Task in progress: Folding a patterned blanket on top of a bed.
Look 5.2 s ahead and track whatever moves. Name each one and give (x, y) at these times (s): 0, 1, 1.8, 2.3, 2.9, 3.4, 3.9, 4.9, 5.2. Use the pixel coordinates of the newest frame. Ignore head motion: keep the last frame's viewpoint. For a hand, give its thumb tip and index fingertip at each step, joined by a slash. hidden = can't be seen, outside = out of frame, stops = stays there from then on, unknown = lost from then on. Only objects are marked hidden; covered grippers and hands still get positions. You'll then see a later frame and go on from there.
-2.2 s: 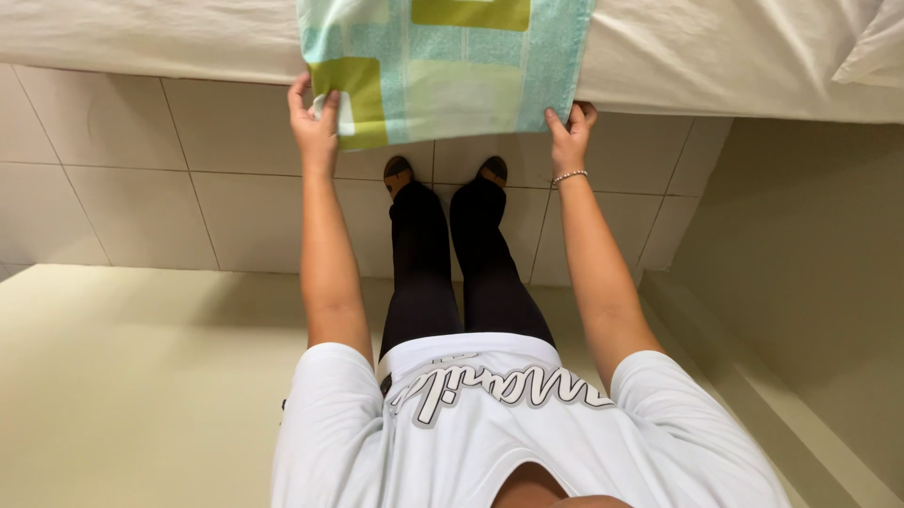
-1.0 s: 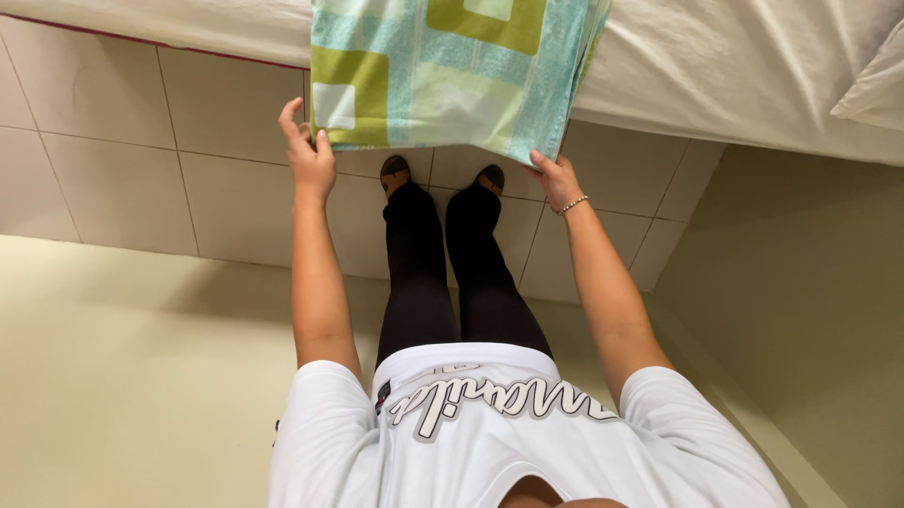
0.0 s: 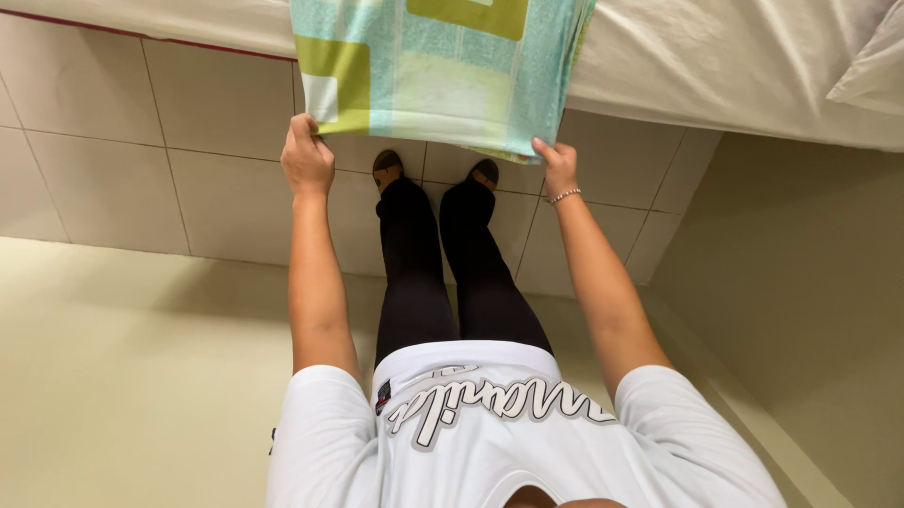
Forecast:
turquoise and green patterned blanket: (441, 68) (456, 80) (440, 48) outside stops
left hand: (310, 135)/(308, 120) (326, 84)/(306, 73) (334, 127)/(335, 123) (341, 172)/(315, 160) (54, 210)/(55, 193) outside outside unknown
right hand: (536, 144)/(530, 151) (543, 156)/(554, 134) (534, 152)/(536, 148) (518, 160)/(541, 153) (162, 134)/(150, 72) outside outside unknown

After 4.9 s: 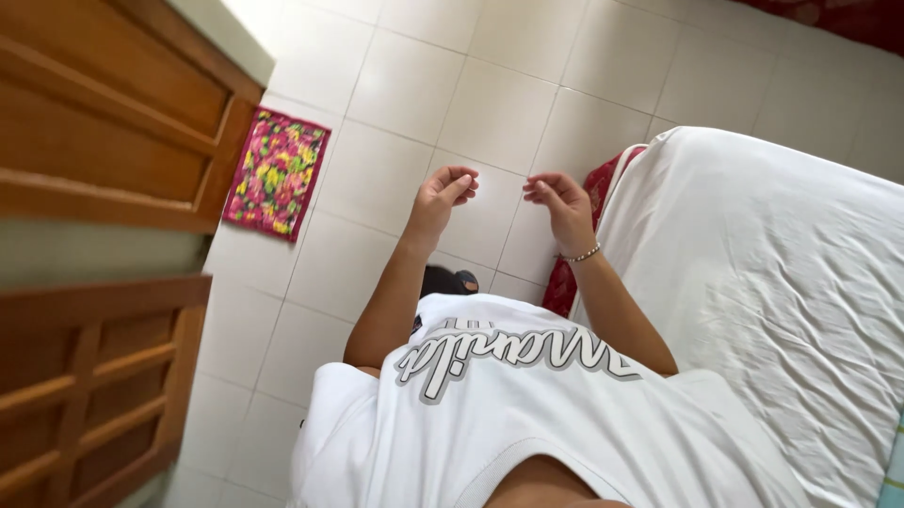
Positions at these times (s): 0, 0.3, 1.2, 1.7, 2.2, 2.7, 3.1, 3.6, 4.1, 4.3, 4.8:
turquoise and green patterned blanket: (896, 473) (896, 473) (896, 473) (896, 473) (896, 473) (896, 473) outside outside outside outside outside
left hand: (465, 180)/(474, 178) (502, 41)/(509, 46) outside outside outside outside outside outside outside outside outside
right hand: (540, 184)/(533, 181) (591, 69)/(583, 67) outside outside outside outside outside outside outside/(877, 222) outside (890, 210)/(869, 210)

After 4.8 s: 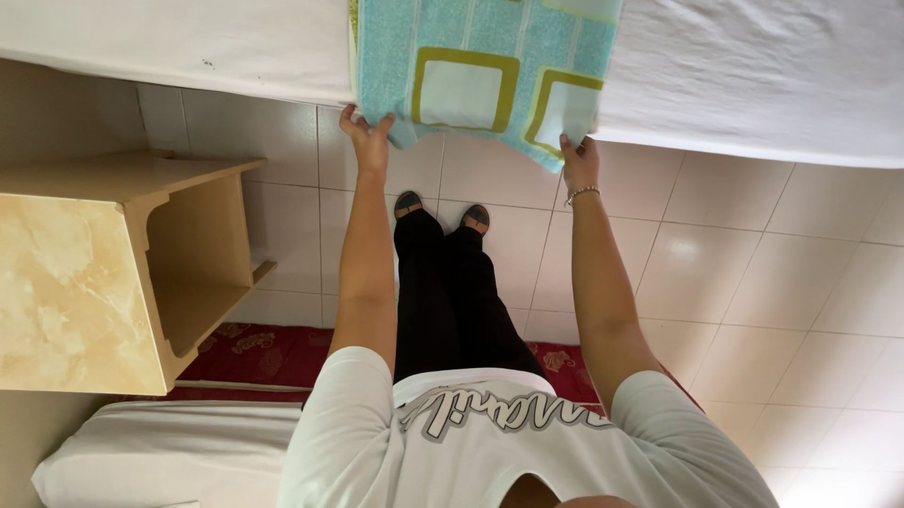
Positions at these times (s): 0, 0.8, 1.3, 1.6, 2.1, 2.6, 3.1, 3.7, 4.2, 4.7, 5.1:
turquoise and green patterned blanket: (483, 68) (471, 66) (429, 62) outside stops
left hand: (387, 114)/(357, 104) (364, 143)/(358, 144) (304, 148)/(299, 147) (350, 149)/(341, 138) (562, 180)/(568, 177) (890, 288)/(879, 293) outside outside outside outside unknown
right hand: (562, 138)/(570, 135) (544, 162)/(545, 165) (487, 182)/(488, 179) (470, 181)/(471, 178) (622, 217)/(611, 206) (857, 344)/(848, 332) outside outside outside outside outside

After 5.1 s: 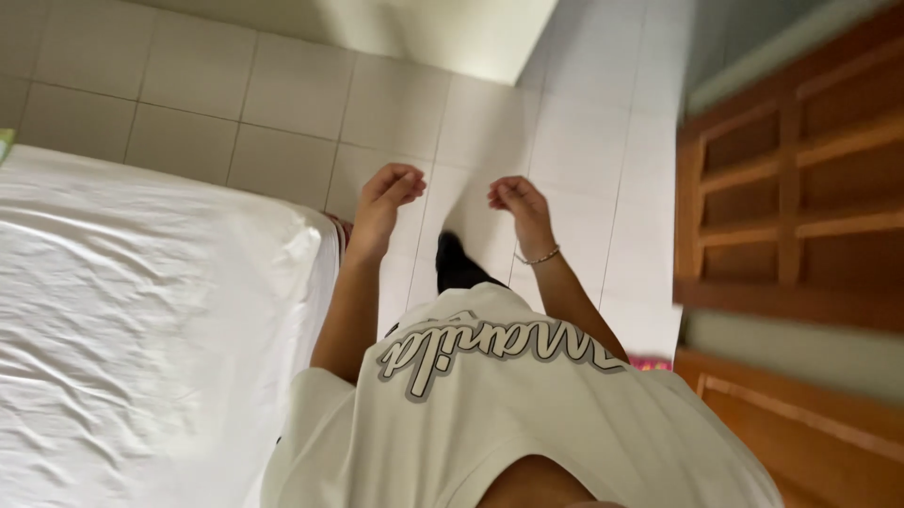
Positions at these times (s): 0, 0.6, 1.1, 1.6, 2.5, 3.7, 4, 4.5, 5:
turquoise and green patterned blanket: (6, 144) (6, 144) (6, 144) (6, 144) (6, 144) (35, 179) (61, 172) (88, 177) (75, 178)
left hand: (410, 172)/(421, 174) (238, 38)/(249, 37) outside outside outside (90, 173)/(104, 170) (124, 176)/(141, 170) (173, 165)/(181, 169) (155, 158)/(165, 165)
right hand: (504, 187)/(495, 188) outside outside outside outside outside/(0, 118) (23, 117)/(40, 120) (77, 102)/(85, 103) (38, 134)/(22, 137)

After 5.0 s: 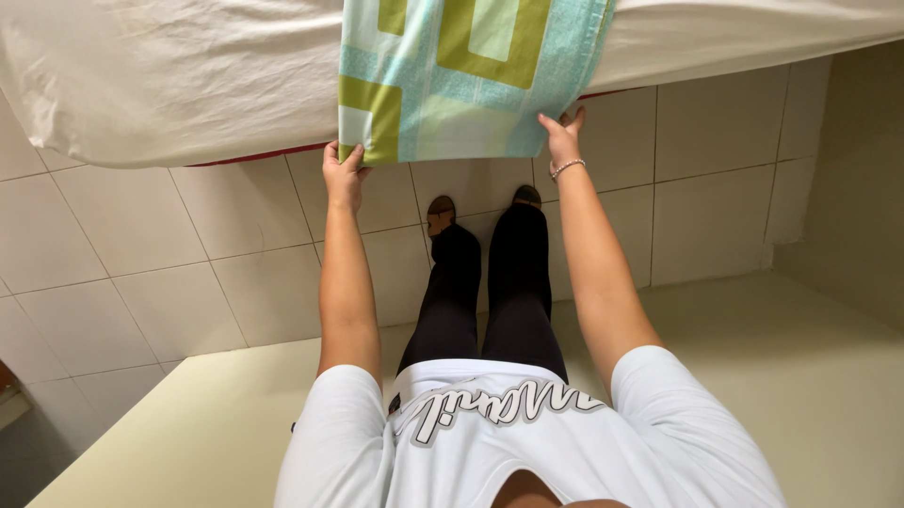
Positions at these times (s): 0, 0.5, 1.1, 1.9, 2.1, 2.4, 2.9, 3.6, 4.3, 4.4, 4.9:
turquoise and green patterned blanket: (466, 73) (468, 80) outside stops
left hand: (360, 143)/(351, 139) (355, 129)/(356, 134) (436, 151)/(438, 139) (178, 312)/(180, 299) (90, 355)/(92, 343) outside outside outside unknown
right hand: (541, 114)/(574, 101) (533, 144)/(542, 142) (519, 148)/(515, 146) (233, 217)/(234, 218) (96, 256)/(102, 257) outside outside outside unknown

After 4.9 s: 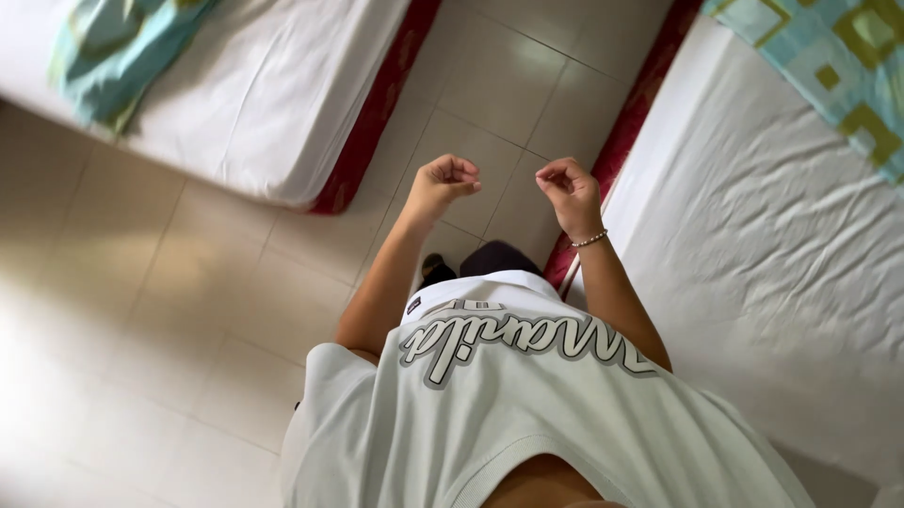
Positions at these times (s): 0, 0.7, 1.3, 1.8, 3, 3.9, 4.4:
turquoise and green patterned blanket: (840, 63) (840, 63) (840, 63) (840, 63) outside outside outside
left hand: (479, 185)/(476, 172) outside outside outside outside outside outside
right hand: (543, 178)/(545, 177) outside outside outside (673, 30)/(665, 45) outside outside

